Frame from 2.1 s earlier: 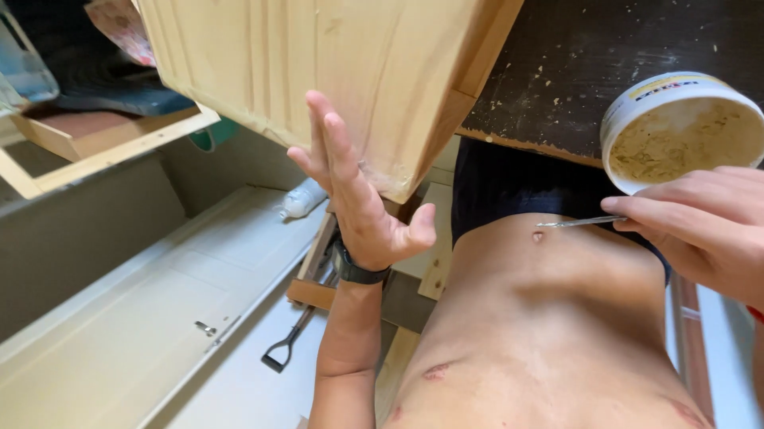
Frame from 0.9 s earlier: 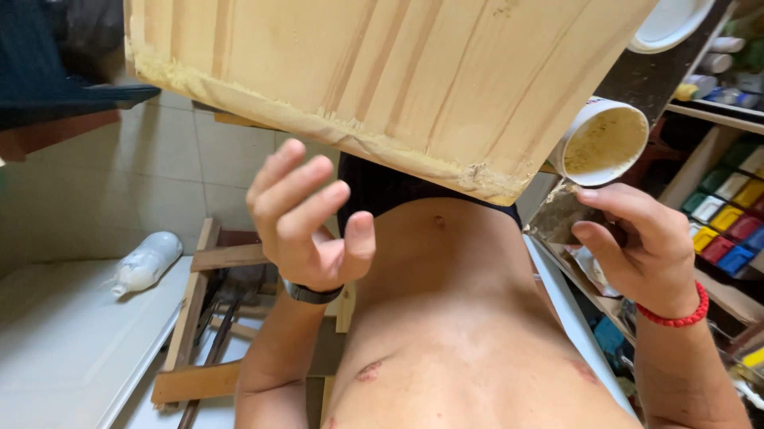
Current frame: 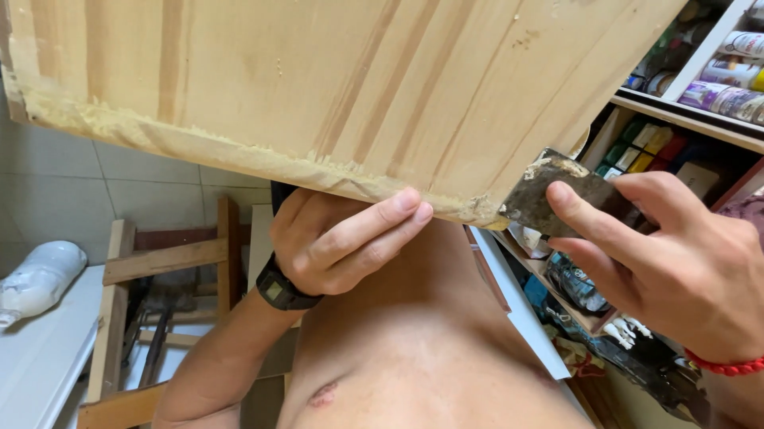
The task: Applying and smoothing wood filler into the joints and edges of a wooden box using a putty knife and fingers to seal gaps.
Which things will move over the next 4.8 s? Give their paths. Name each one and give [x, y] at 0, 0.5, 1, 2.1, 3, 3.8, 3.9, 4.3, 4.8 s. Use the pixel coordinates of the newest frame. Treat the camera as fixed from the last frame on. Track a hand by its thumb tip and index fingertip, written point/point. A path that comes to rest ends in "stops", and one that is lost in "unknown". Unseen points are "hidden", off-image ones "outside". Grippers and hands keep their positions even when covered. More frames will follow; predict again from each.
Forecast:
putty knife with wooden handle: [597, 209] [587, 200] [594, 206] [651, 190] [630, 212] [599, 160] [615, 153] [595, 168] [609, 176]
left hand: [407, 209]/[424, 210] [398, 205]/[419, 209] [398, 204]/[419, 212] [457, 243]/[553, 225] [521, 286]/[532, 255] [503, 268]/[425, 197] [499, 265]/[423, 196] [504, 262]/[426, 196] [509, 255]/[428, 194]
right hand: [557, 246]/[558, 189] [551, 241]/[548, 185] [558, 246]/[553, 187] [610, 225]/[640, 160] [598, 243]/[621, 179] [585, 190]/[538, 128] [598, 184]/[548, 123] [592, 193]/[544, 137] [586, 210]/[571, 134]

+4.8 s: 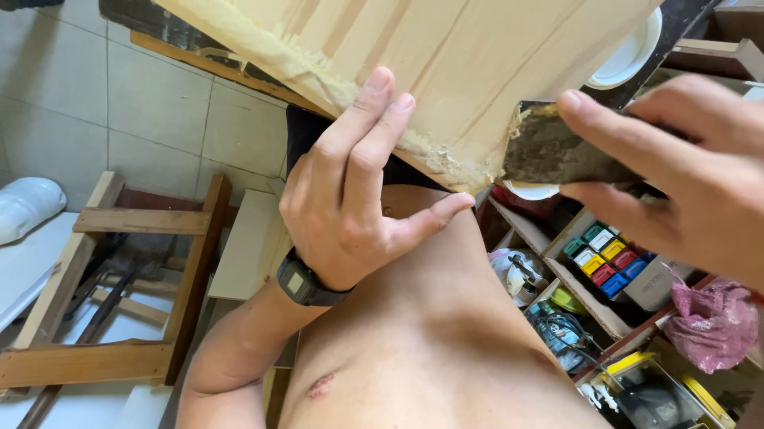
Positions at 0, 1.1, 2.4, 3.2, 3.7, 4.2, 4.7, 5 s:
putty knife with wooden handle: [597, 149] [590, 191] [625, 166] [559, 225] [545, 223] [536, 223] [531, 221] [527, 215]
left hand: [476, 194]/[403, 103] [484, 189]/[408, 106] [438, 225]/[504, 222] [397, 183]/[367, 109] [395, 149]/[383, 110] [372, 137]/[385, 114] [371, 136]/[392, 116] [373, 138]/[392, 117]
right hand: [567, 187]/[565, 96] [544, 208]/[596, 139] [572, 207]/[657, 113] [540, 264]/[538, 209] [529, 259]/[518, 204] [514, 265]/[508, 199] [508, 261]/[504, 200] [504, 257]/[496, 195]

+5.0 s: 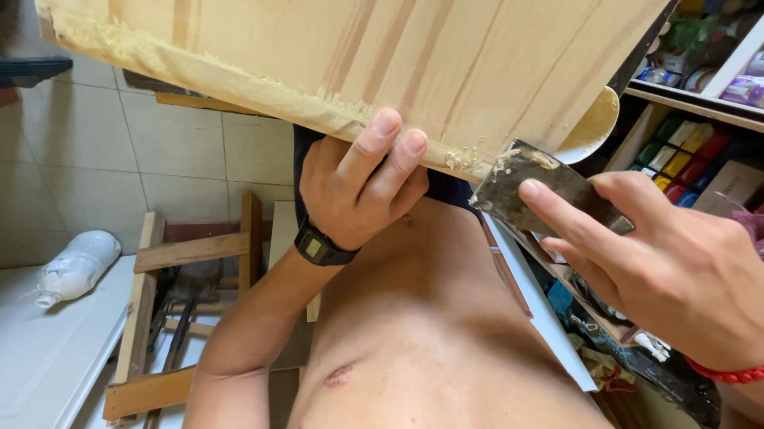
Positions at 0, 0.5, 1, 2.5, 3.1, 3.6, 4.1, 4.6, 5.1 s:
putty knife with wooden handle: [565, 203] [640, 193] [624, 179] [607, 138] [597, 174] [552, 195] [552, 192] [559, 199] [571, 208]
left hand: [399, 154]/[417, 138] [457, 184]/[436, 141] [498, 220]/[574, 194] [490, 245]/[544, 219] [606, 264]/[609, 198] [574, 189]/[570, 189] [586, 179]/[552, 188] [613, 181]/[588, 179] [629, 175]/[598, 199]
right hand: [549, 244]/[531, 189] [625, 240]/[627, 170] [618, 229]/[640, 163] [603, 184]/[673, 108] [688, 187]/[649, 171] [652, 218]/[615, 225] [654, 198]/[620, 211] [655, 189]/[621, 217] [648, 187]/[624, 224]

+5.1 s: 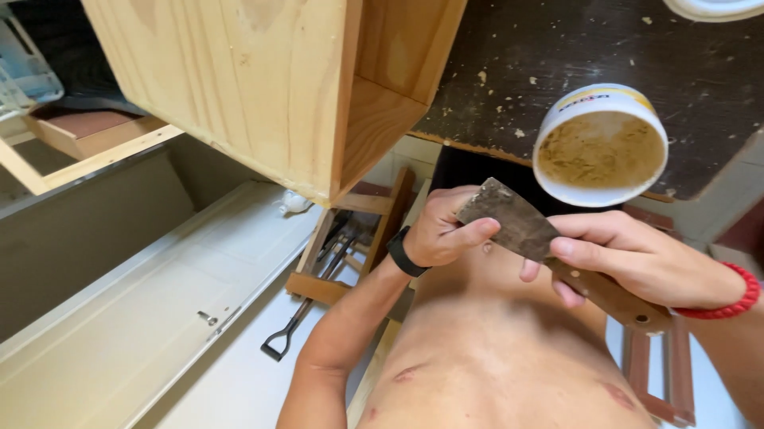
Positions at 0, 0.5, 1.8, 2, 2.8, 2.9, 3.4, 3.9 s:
putty knife with wooden handle: [555, 253] [551, 240] outside outside outside stops
white plastic tub lid: [716, 6] [716, 6] [716, 6] [716, 6] [679, 57] [597, 126] [571, 154] [592, 143]
left hand: [494, 220]/[484, 239] [483, 218]/[495, 201] [486, 146]/[488, 161] [495, 160]/[505, 161] [483, 196]/[500, 153] [486, 197]/[499, 142] [516, 190]/[529, 122] [557, 202]/[557, 131]
right hand: [553, 245]/[527, 280] [550, 228]/[524, 260] outside outside [583, 122]/outside [530, 183]/[668, 116] [494, 182]/[581, 125] [561, 156]/[582, 112]

